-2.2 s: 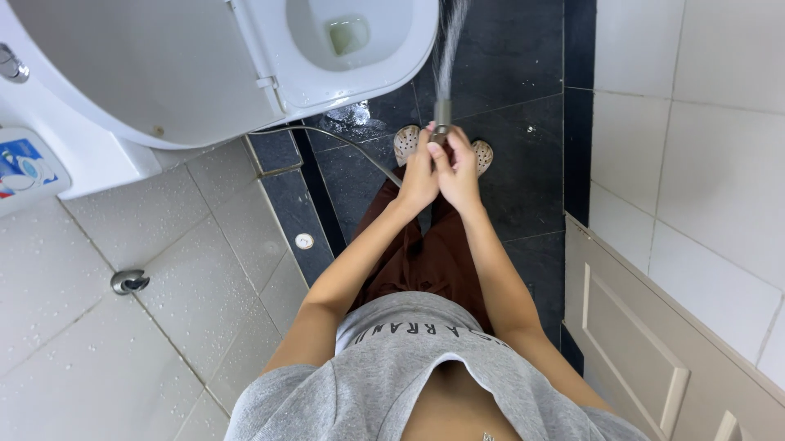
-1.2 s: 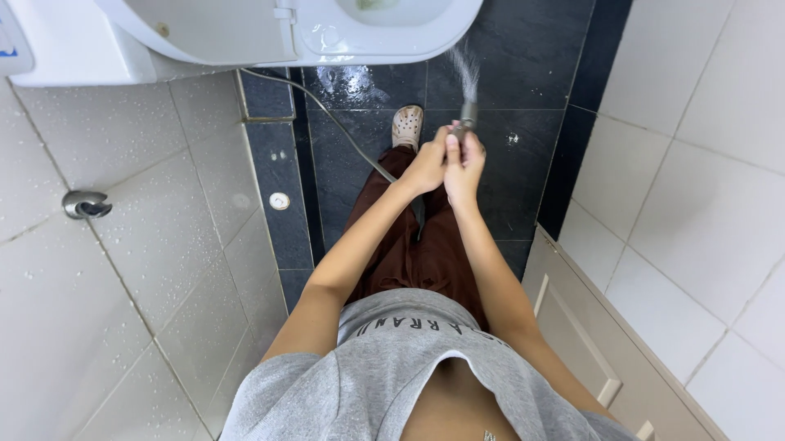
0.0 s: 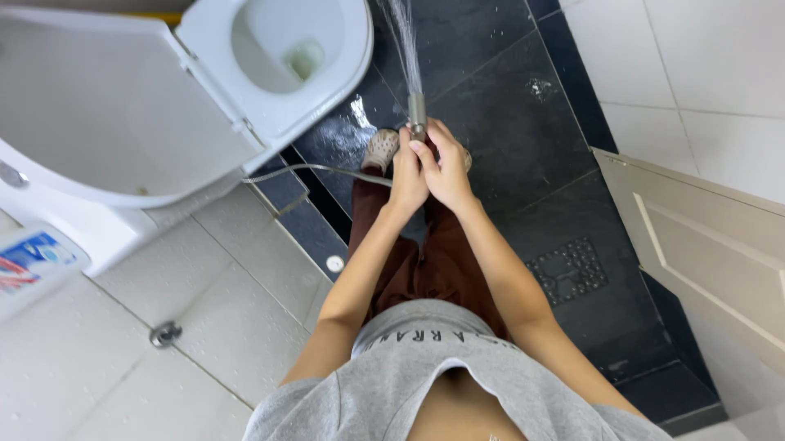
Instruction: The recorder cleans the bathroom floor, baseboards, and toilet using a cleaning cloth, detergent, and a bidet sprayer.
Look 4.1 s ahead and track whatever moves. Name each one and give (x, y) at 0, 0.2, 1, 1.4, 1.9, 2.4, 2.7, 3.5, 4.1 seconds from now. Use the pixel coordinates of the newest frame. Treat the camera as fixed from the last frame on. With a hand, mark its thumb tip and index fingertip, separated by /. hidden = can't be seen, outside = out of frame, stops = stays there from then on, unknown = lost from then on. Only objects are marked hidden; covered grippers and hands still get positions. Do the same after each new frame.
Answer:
metal bidet sprayer with hose: (417, 119) (390, 102) (381, 48) (427, 105) (466, 124) (467, 126) (498, 174) (483, 187) (390, 106)
left hand: (430, 147)/(417, 131) (404, 133)/(392, 115) (390, 82)/(390, 66) (418, 130)/(422, 117) (450, 146)/(459, 128) (457, 147)/(461, 135) (473, 190)/(491, 169) (463, 204)/(472, 192) (390, 139)/(386, 128)
right hand: (412, 145)/(408, 127) (386, 126)/(384, 105) (365, 73)/(375, 45) (412, 116)/(428, 102) (447, 131)/(460, 118) (444, 135)/(465, 117) (477, 175)/(488, 167) (472, 195)/(482, 188) (389, 128)/(395, 111)

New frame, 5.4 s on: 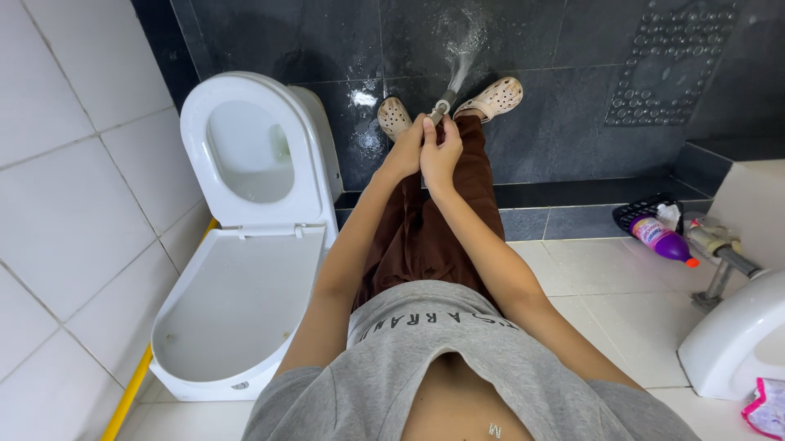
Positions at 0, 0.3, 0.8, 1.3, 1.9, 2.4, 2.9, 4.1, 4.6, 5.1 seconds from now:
metal bidet sprayer with hose: (442, 109) (487, 103) (575, 125) (564, 53) (519, 10) (401, 111) (338, 196) (290, 204) (308, 214) (305, 203)
left hand: (431, 131)/(430, 123) (475, 125)/(480, 102) (554, 135)/(562, 120) (537, 87)/(537, 67) (513, 56)/(503, 24) (422, 134)/(404, 124) (366, 202)/(347, 199) (315, 203)/(308, 204) (321, 217)/(325, 214) (311, 221)/(327, 206)
right hand: (425, 120)/(433, 111) (468, 114)/(483, 98) (554, 129)/(564, 116) (562, 64)/(558, 71) (520, 28)/(509, 47) (409, 141)/(414, 137) (345, 217)/(351, 214) (269, 194)/(308, 207) (309, 208)/(322, 211) (317, 200)/(327, 198)

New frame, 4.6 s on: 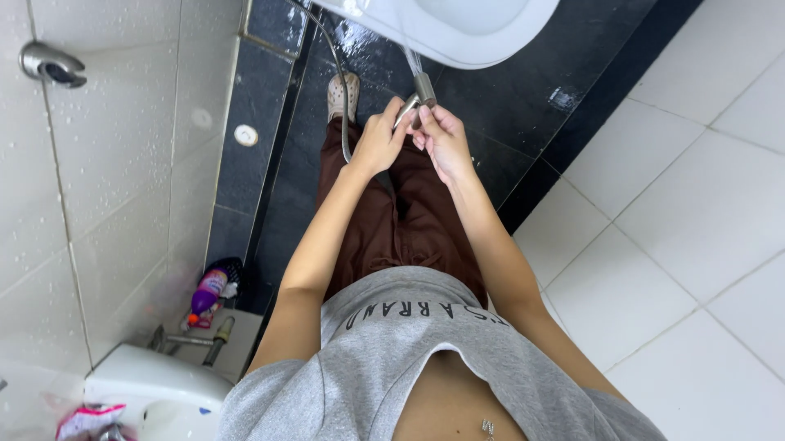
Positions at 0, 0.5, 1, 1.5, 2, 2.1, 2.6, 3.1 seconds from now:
metal bidet sprayer with hose: (418, 97) (433, 104) (431, 107) (376, 117) (146, 138) (96, 142) (7, 110) (56, 68)
left hand: (411, 115)/(406, 111) (417, 110)/(416, 125) (432, 126)/(427, 113) (382, 148)/(365, 115) (155, 116)/(132, 96) (118, 114)/(96, 101) (42, 99)/(19, 82) (96, 88)/(72, 73)
right hand: (427, 108)/(414, 116) (428, 119)/(422, 126) (425, 124)/(421, 102) (370, 116)/(375, 85) (123, 152)/(86, 125) (85, 163)/(40, 138) (21, 140)/outside (88, 119)/(35, 55)

